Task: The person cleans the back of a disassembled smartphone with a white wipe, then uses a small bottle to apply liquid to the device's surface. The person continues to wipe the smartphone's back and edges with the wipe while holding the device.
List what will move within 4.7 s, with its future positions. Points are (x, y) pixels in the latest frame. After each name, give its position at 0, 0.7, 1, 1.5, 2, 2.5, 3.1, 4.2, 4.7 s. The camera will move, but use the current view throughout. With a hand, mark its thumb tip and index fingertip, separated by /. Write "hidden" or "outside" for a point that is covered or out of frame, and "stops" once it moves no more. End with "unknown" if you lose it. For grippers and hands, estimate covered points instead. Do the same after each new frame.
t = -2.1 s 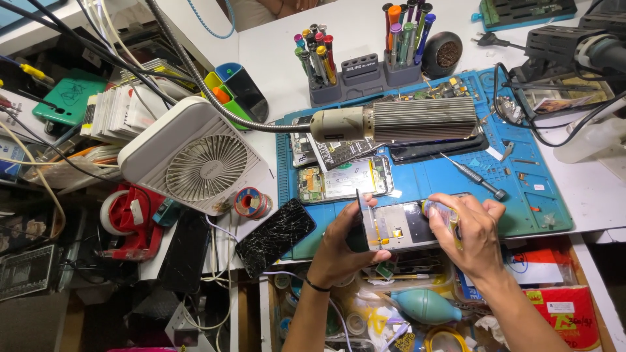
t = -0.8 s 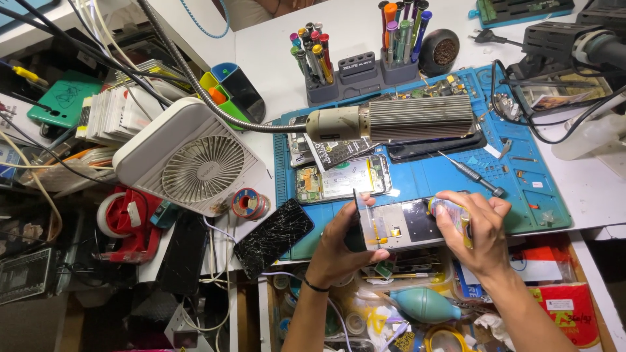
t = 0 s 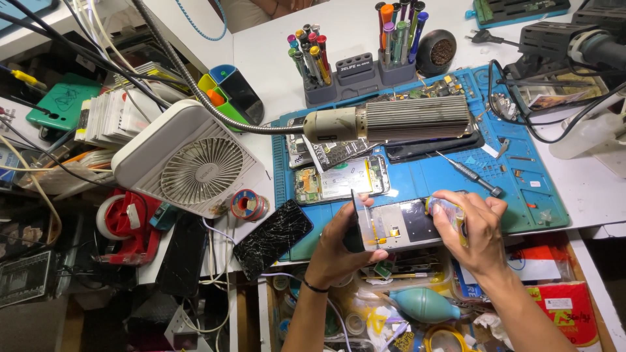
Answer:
yellow and white glue tube: (448, 214) (447, 215) (449, 214) (452, 214) (454, 214) (453, 215) (457, 214) (462, 214) (464, 213)
left hand: (383, 253)/(353, 203) (383, 253)/(353, 203) (383, 253)/(355, 201) (382, 257)/(365, 202) stops
right hand: (437, 211)/(435, 198) (437, 212)/(435, 198) (439, 211)/(437, 198) (438, 210)/(437, 196) (441, 209)/(439, 195) (439, 210)/(438, 197) (443, 209)/(441, 196) (448, 208)/(447, 195) (450, 207)/(448, 194)

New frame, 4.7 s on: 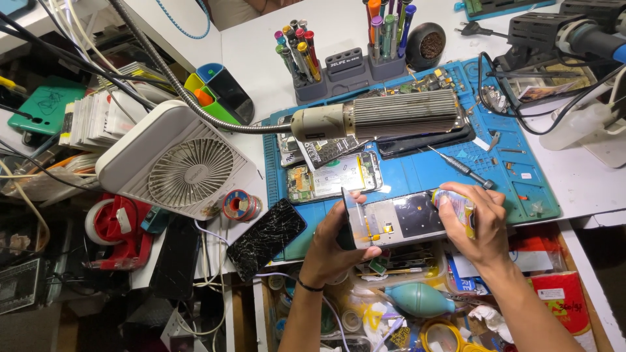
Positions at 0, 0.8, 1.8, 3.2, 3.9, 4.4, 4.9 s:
yellow and white glue tube: (457, 207) (463, 208) (462, 206) (467, 206) (470, 206) (475, 205) (477, 205)
right hand: (442, 201)/(441, 188) (449, 201)/(449, 188) (450, 200)/(448, 187) (456, 200)/(456, 186) (460, 200)/(460, 186) (462, 198)/(463, 184) (464, 197)/(466, 183)

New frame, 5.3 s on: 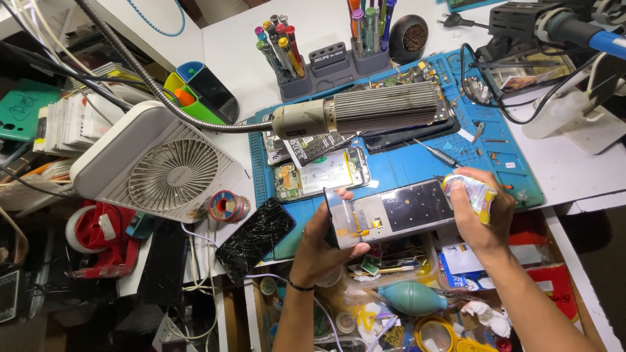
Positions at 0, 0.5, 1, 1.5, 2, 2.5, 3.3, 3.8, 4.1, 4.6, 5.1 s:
yellow and white glue tube: (472, 194) (462, 197) (460, 197) (465, 195) (460, 197) (462, 196) (467, 195) (471, 194) (473, 194) stops
right hand: (458, 184)/(459, 172) (450, 191)/(447, 178) (447, 191)/(445, 179) (454, 188)/(453, 177) (447, 193)/(444, 179) (451, 190)/(449, 179) (456, 188)/(455, 177) (459, 186)/(458, 176) (462, 185)/(459, 175) (464, 184)/(462, 174) (466, 184)/(465, 174)

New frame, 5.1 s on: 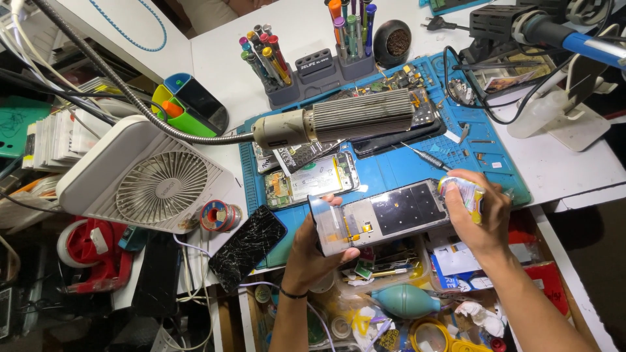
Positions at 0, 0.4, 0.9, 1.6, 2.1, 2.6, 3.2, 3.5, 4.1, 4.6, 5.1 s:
yellow and white glue tube: (466, 195) (467, 195) (469, 196) (471, 196) (472, 196) (473, 197) (471, 196) (473, 198) (475, 198) stops

